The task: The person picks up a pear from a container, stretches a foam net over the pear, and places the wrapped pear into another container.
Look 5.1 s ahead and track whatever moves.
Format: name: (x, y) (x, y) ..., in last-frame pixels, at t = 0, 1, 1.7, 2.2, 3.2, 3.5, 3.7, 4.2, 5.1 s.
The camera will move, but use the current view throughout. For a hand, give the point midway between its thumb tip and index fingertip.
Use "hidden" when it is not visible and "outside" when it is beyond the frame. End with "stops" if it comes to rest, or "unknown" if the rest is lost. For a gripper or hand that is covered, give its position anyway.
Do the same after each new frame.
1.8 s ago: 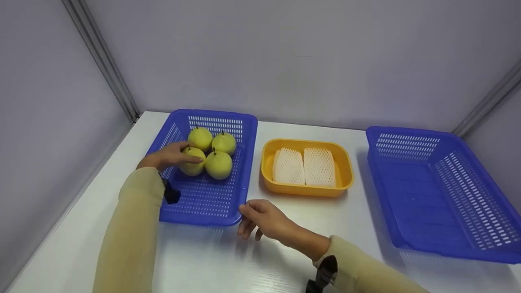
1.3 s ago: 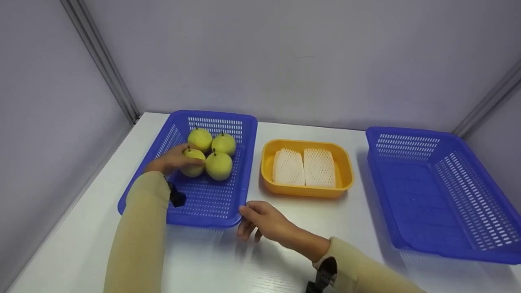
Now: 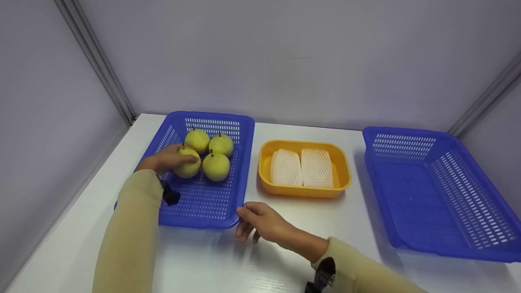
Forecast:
yellow-green pear: (187, 163) (184, 153) (188, 149) (200, 158) (263, 204) (263, 207) (264, 208) (273, 204) (293, 222)
left hand: (196, 155) (193, 142) (195, 136) (208, 145) (271, 186) (268, 181) (269, 180) (268, 184) (291, 218)
right hand: (237, 214) (240, 212) (257, 201) (268, 188) (276, 171) (269, 186) (266, 194) (274, 196) (295, 217)

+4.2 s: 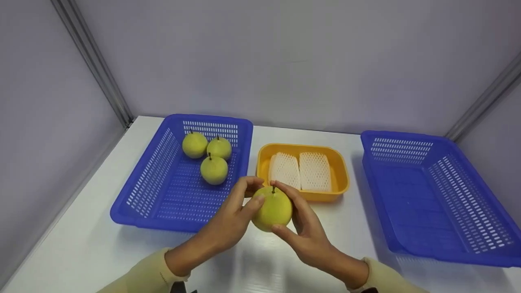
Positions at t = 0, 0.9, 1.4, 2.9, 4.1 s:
yellow-green pear: (272, 209) (292, 227) (296, 240) (300, 234) (302, 230)
left hand: (267, 188) (290, 222) (294, 235) (298, 230) (299, 225)
right hand: (273, 201) (294, 221) (297, 235) (302, 230) (327, 197)

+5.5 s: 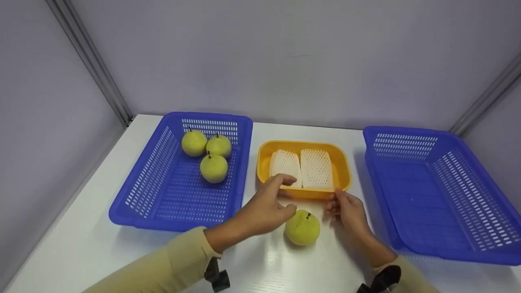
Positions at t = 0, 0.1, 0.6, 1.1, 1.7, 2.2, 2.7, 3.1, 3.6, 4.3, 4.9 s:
white foam net sleeve: (286, 168) (286, 168) (286, 168) (286, 168) (287, 169) (288, 166) (290, 158) (289, 145) (295, 138) (319, 175) (322, 188)
left hand: (297, 191) (298, 178) (287, 147) (285, 163) (286, 170) (283, 166) (281, 156) (281, 145) (286, 139) (313, 183) (308, 200)
right hand: (333, 192) (333, 193) (332, 193) (333, 193) (332, 192) (332, 192) (333, 193) (336, 194) (330, 195) (318, 187) (320, 187)

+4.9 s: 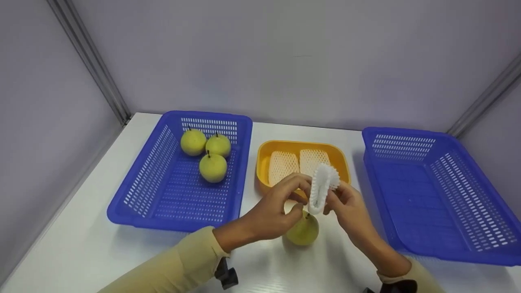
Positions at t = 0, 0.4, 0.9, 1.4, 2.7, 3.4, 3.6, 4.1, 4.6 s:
white foam net sleeve: (322, 188) (319, 203) (317, 206) (311, 191) (306, 220) (306, 219) (306, 220) stops
left hand: (308, 200) (310, 190) (307, 192) (299, 189) (291, 213) (305, 219) (302, 220) (296, 229) (302, 218)
right hand: (320, 187) (314, 191) (312, 195) (323, 194) (319, 219) (310, 221) (309, 225) (308, 229) (308, 219)

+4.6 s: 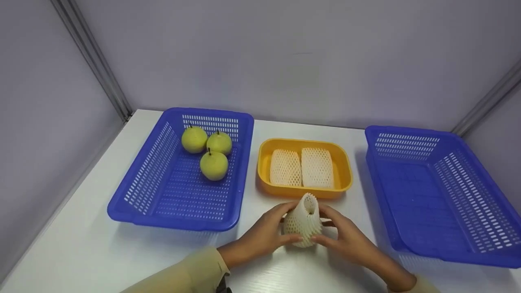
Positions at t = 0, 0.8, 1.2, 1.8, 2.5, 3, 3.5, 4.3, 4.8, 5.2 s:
yellow-green pear: (303, 227) (304, 227) (305, 226) (309, 214) (308, 212) (310, 207) stops
white foam net sleeve: (304, 221) (304, 226) (305, 225) (309, 212) (308, 211) (310, 205) (309, 207) (311, 205) stops
left hand: (303, 217) (301, 224) (299, 223) (303, 206) (303, 203) (297, 196) (299, 198) (294, 195) (299, 200) (294, 196)
right hand: (309, 218) (307, 223) (307, 223) (315, 210) (315, 208) (324, 202) (319, 204) (324, 202) stops

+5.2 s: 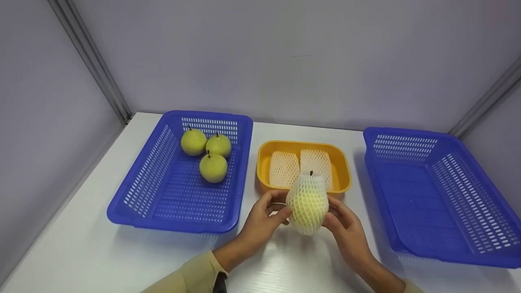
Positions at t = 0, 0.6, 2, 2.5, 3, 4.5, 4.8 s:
yellow-green pear: (308, 206) (306, 206) (306, 206) (306, 208) (305, 210) (319, 214) (333, 207)
white foam net sleeve: (308, 203) (306, 203) (306, 204) (306, 206) (305, 208) (320, 213) (334, 205)
left hand: (293, 198) (295, 199) (295, 200) (295, 201) (297, 204) (312, 207) (309, 194)
right hand: (322, 201) (319, 203) (317, 203) (316, 203) (313, 207) (322, 207) (337, 199)

